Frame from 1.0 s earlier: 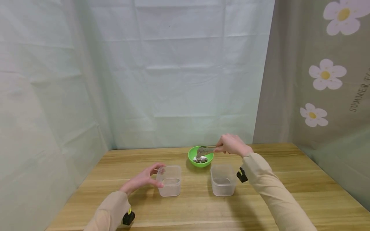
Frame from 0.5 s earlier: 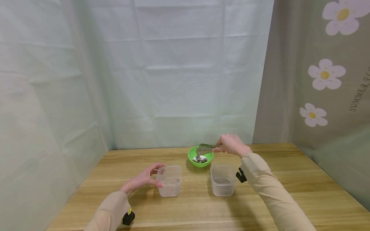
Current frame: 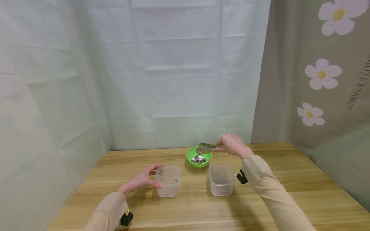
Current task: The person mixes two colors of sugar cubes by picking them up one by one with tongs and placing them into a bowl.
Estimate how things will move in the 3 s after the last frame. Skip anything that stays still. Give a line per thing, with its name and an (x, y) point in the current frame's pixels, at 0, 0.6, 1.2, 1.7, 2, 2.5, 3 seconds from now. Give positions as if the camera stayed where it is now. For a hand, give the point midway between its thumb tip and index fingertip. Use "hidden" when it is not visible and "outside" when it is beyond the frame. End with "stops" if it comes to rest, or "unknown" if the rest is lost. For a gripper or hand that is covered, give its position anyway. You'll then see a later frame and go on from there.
metal tongs: (214, 148) (227, 147) (239, 150) (242, 158) (241, 160) (240, 166) (240, 168)
left hand: (156, 176) (156, 176) (155, 175) (153, 173) (153, 171) (153, 170) (151, 169)
right hand: (210, 153) (224, 154) (234, 155) (235, 160) (235, 163) (233, 168) (233, 171)

